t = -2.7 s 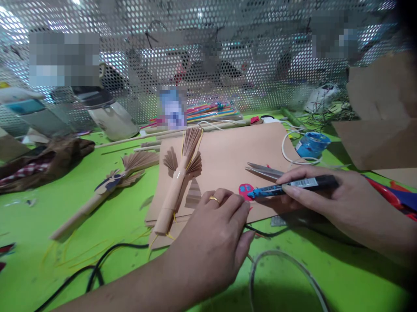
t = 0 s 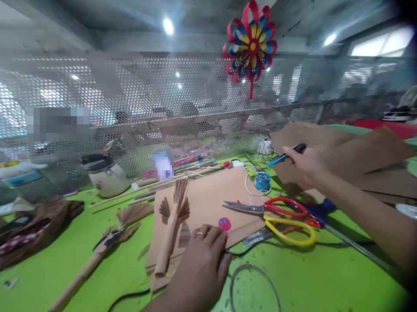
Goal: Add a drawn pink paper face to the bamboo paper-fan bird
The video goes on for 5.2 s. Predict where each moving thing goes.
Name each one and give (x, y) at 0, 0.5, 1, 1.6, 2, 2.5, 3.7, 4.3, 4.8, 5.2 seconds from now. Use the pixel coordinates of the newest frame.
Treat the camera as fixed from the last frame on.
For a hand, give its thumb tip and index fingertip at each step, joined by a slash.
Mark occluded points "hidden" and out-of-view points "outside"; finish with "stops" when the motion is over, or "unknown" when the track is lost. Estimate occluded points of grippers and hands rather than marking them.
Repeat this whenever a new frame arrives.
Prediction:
black marker with blue tip: (287, 155) (266, 165) (271, 164) (282, 154) (260, 184) (246, 209) stops
right hand: (284, 146)/(287, 159) (259, 164)/(259, 161) (264, 163)/(265, 163) (278, 148)/(286, 159) (260, 175)/(259, 182) (243, 207)/(244, 209) (241, 210)/(242, 212) stops

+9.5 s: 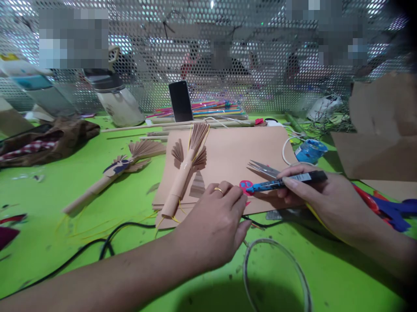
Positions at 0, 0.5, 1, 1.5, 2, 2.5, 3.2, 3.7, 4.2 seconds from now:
black marker with blue tip: (287, 182) (284, 184) (287, 184) (286, 184) (289, 184) (288, 184) (289, 183) (291, 179) outside
right hand: (283, 180)/(280, 181) (279, 183)/(277, 183) (283, 182)/(281, 183) (280, 182)/(279, 183) (282, 180)/(280, 181) (283, 183)/(280, 183) (283, 182)/(281, 184) (290, 178)/(282, 176) outside

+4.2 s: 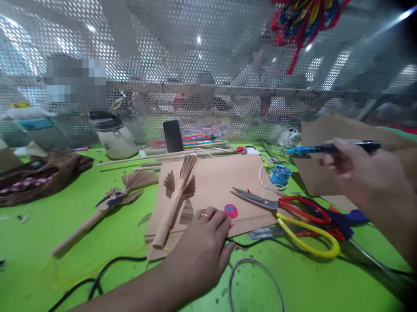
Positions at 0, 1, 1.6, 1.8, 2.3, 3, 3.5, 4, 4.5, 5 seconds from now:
black marker with blue tip: (332, 148) (306, 161) (291, 164) (295, 160) (314, 162) (261, 201) (259, 206) (259, 207) (263, 208) (263, 208)
right hand: (329, 141)/(329, 148) (299, 155)/(305, 164) (285, 159)/(285, 161) (290, 156)/(288, 157) (315, 150)/(313, 159) (260, 200)/(255, 202) (257, 207)/(253, 206) (256, 209)/(253, 206) (260, 209)/(256, 207) (261, 209)/(257, 207)

